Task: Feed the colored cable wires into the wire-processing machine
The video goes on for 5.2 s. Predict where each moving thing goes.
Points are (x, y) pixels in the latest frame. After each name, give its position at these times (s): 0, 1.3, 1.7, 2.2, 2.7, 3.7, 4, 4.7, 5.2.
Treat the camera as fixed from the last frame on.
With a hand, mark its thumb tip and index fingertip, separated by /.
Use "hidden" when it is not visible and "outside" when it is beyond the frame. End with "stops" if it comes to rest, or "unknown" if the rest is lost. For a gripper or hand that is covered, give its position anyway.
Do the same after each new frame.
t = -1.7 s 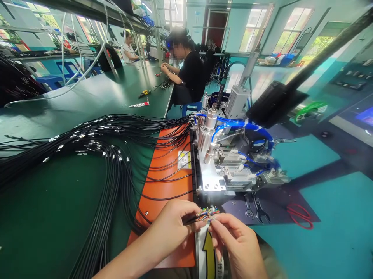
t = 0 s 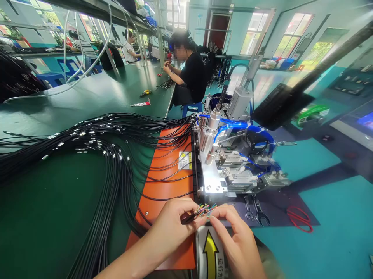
bunch of black cables with colored wire ends: (195, 215) (200, 211) (209, 219) (210, 220) (210, 220) (200, 211) (205, 218) (210, 233) (203, 228)
left hand: (207, 217)/(200, 228) (198, 213)/(195, 218) (196, 209)/(212, 209) (195, 211)/(215, 211) unknown
right hand: (211, 216)/(209, 225) (223, 212)/(218, 216) (221, 208)/(219, 216) (221, 209)/(220, 218) (218, 207)/(224, 217) (227, 204)/(225, 215) (223, 218)/(218, 220) (218, 217)/(220, 231) (222, 223)/(216, 231)

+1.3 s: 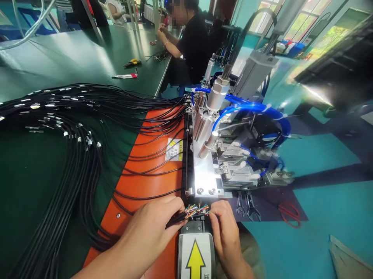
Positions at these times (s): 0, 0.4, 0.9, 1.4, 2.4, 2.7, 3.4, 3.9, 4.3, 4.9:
bunch of black cables with colored wire ends: (185, 215) (197, 225) (197, 225) (197, 226) (186, 217) (191, 229) (195, 254) (187, 245) (179, 220) (182, 229)
left hand: (183, 218)/(178, 225) (181, 213)/(201, 212) (179, 214)/(204, 214) unknown
right hand: (213, 214)/(208, 220) (212, 211)/(209, 221) (211, 212)/(209, 222) (209, 210)/(214, 222) (220, 206)/(215, 219) (214, 227)/(208, 230) (208, 228)/(208, 245) (212, 238)/(204, 249) (201, 231)/(194, 239) (195, 228)/(192, 234)

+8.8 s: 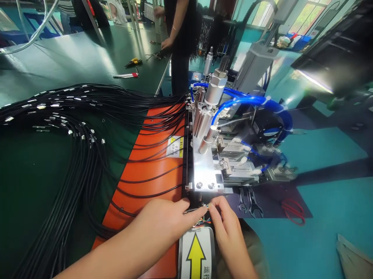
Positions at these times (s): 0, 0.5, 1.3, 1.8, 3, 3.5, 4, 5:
bunch of black cables with colored wire ends: (197, 220) (197, 220) (187, 215) (186, 216) (198, 220) stops
left hand: (179, 210)/(204, 208) (181, 209)/(206, 208) (175, 214)/(197, 205) (172, 213)/(179, 223) (179, 212)/(205, 208) (178, 209)/(204, 208) (179, 211)/(206, 207) (186, 207)/(206, 209)

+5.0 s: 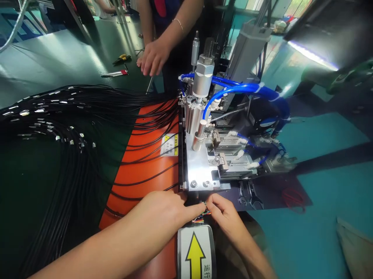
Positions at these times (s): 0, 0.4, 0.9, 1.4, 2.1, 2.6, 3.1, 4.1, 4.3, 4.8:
bunch of black cables with colored wire ends: (195, 219) (180, 214) (181, 218) (181, 215) (187, 240) (183, 240) (184, 251) (176, 221) (176, 226) (176, 229)
left hand: (182, 208)/(203, 208) (167, 211)/(177, 220) (171, 210)/(176, 213) (174, 202)/(182, 201) (179, 233)/(193, 237) (165, 246)/(177, 244) (159, 256)/(171, 262) (192, 221)/(193, 232) (193, 223)/(193, 237) (191, 229)/(183, 249)
right hand: (206, 203)/(211, 215) (205, 202)/(209, 214) (204, 202)/(209, 213) (220, 208)/(216, 217) (208, 231)/(203, 244) (208, 226)/(204, 240) (207, 233)/(200, 240) (195, 234)/(189, 238) (197, 228)/(195, 235) (199, 224)/(192, 223)

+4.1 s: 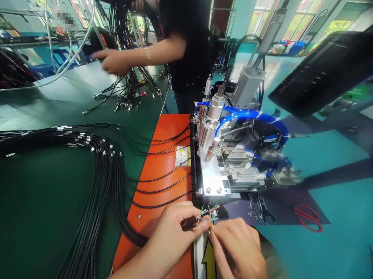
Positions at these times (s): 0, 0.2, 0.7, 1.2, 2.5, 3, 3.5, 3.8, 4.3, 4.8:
bunch of black cables with colored wire ends: (195, 222) (195, 225) (196, 227) (198, 227) (210, 224) (210, 221) (200, 223) (198, 222) (197, 222) (200, 225)
left hand: (209, 222)/(210, 233) (210, 223)/(210, 236) (209, 228)/(203, 245) (210, 227)/(207, 242) (196, 214)/(215, 214) (195, 217)/(219, 215) (193, 210)/(191, 223) (193, 210)/(185, 224) (191, 209)/(189, 218) (187, 220)/(202, 218)
right hand: (212, 234)/(207, 237) (214, 228)/(212, 236) (215, 224)/(209, 225) (216, 225)/(214, 236) (222, 209)/(221, 219) (219, 210)/(223, 221) (218, 209)/(222, 220) (218, 212)/(222, 221) (225, 204)/(223, 217) (229, 226)/(222, 225)

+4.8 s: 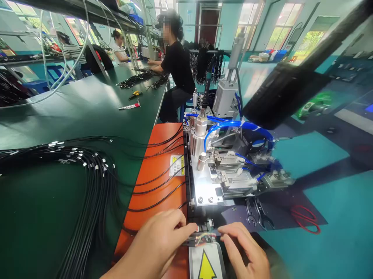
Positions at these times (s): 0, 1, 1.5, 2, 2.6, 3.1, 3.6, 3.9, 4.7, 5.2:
bunch of black cables with colored wire ends: (195, 238) (198, 242) (199, 244) (195, 238) (190, 234) (190, 236) (193, 241) (194, 243) (196, 242) (195, 223)
left hand: (182, 233)/(197, 230) (185, 255)/(210, 246) (188, 248)/(213, 248) (197, 242)/(209, 246) (204, 236)/(200, 251) (205, 239)/(202, 252) (206, 243)/(207, 250) (200, 245)/(207, 250) (196, 246)/(208, 248) (195, 227)/(188, 232)
right hand: (224, 237)/(218, 236) (212, 241)/(208, 248) (212, 239)/(210, 253) (209, 244)/(205, 259) (206, 238)/(201, 246) (206, 236)/(203, 247) (207, 237)/(208, 248) (212, 237)/(211, 247) (215, 239)/(210, 247) (221, 224)/(216, 230)

